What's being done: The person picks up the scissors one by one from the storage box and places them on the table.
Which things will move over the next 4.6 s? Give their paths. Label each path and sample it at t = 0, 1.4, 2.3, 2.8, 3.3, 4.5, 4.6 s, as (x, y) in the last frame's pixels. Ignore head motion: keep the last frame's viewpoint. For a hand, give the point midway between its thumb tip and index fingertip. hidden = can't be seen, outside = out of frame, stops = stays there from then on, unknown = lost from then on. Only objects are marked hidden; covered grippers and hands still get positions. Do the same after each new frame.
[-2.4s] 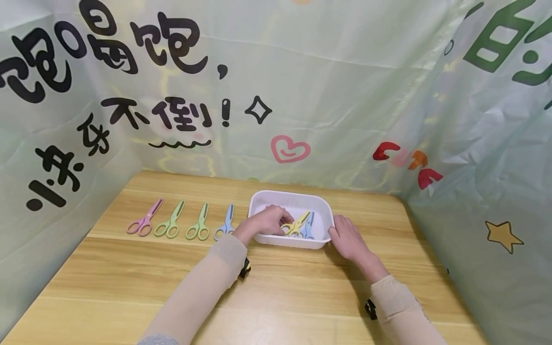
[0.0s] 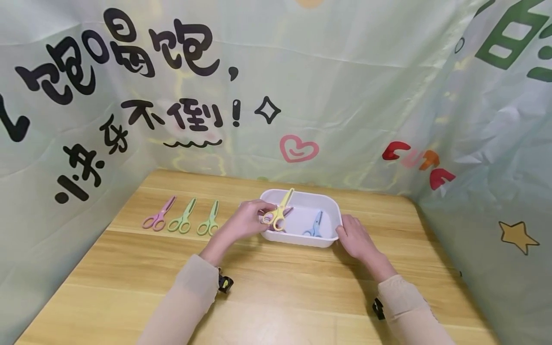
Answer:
yellow scissors: (279, 212) (242, 233) (226, 258) (223, 267) stops
left hand: (277, 218) (237, 243) (221, 268) (218, 277) (218, 280) stops

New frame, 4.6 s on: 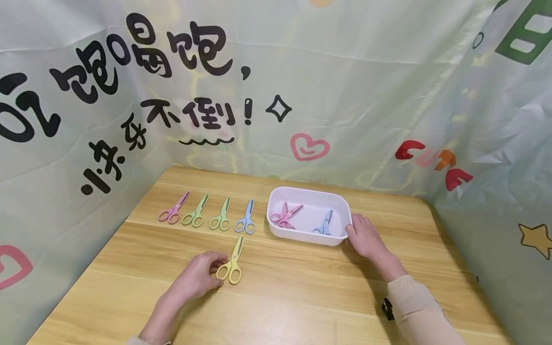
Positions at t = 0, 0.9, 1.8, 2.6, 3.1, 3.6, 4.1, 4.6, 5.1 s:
left hand: (228, 275) (248, 222) (301, 208) (323, 213) (327, 224) (327, 228) (324, 228) stops

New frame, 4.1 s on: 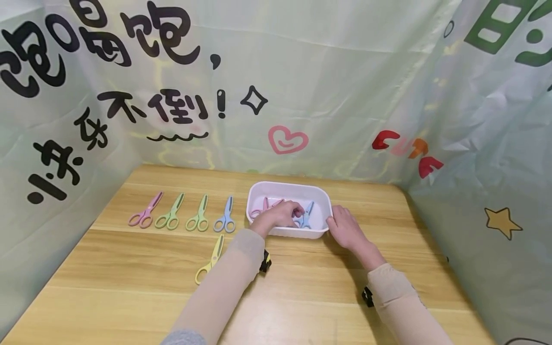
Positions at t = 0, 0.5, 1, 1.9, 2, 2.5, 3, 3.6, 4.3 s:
blue scissors: (304, 218) (304, 218) (303, 217) (298, 216) (298, 214) (296, 211) (293, 207) (287, 197) (266, 195)
left hand: (305, 222) (304, 224) (304, 223) (300, 221) (299, 221) (296, 217) (293, 213) (286, 205) (265, 205)

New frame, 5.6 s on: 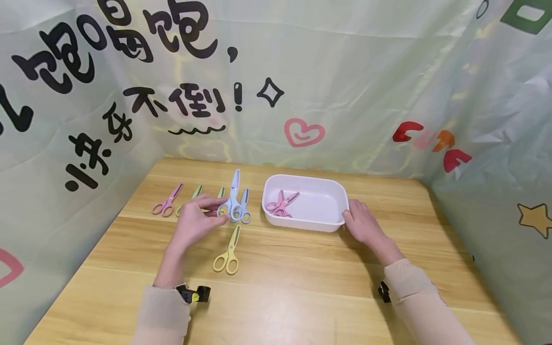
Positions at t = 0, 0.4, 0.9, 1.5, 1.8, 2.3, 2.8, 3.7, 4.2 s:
blue scissors: (232, 199) (219, 205) (207, 222) (199, 240) (197, 248) stops
left hand: (231, 210) (216, 217) (204, 233) (195, 249) (194, 256) (193, 263) (193, 264) (216, 219) (247, 202)

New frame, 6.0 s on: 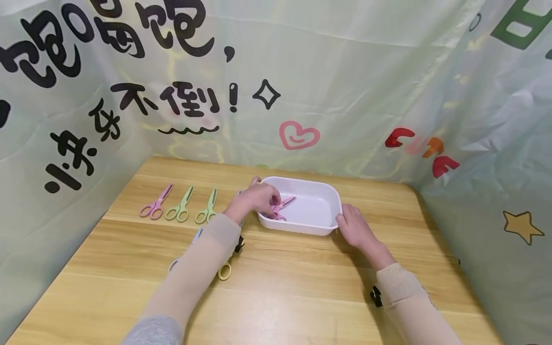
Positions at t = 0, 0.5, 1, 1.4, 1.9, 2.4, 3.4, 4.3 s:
pink scissors: (280, 206) (289, 210) (294, 213) (295, 212) (297, 208) (295, 201) (282, 190) (252, 189)
left hand: (282, 214) (289, 215) (295, 218) (297, 218) (299, 213) (299, 206) (287, 197) (257, 193)

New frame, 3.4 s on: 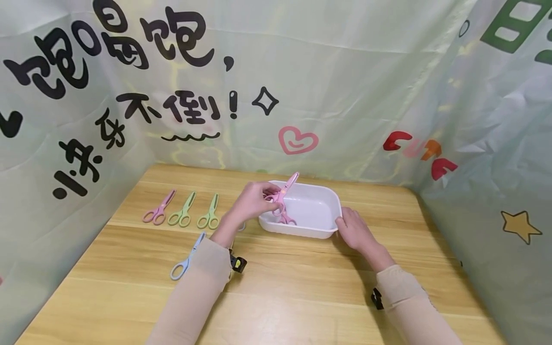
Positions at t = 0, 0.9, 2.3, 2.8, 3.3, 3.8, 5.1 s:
pink scissors: (281, 194) (252, 193) (208, 200) (193, 211) (182, 223) (171, 234) (160, 254)
left hand: (286, 200) (257, 197) (211, 206) (196, 217) (185, 229) (175, 239) (164, 259)

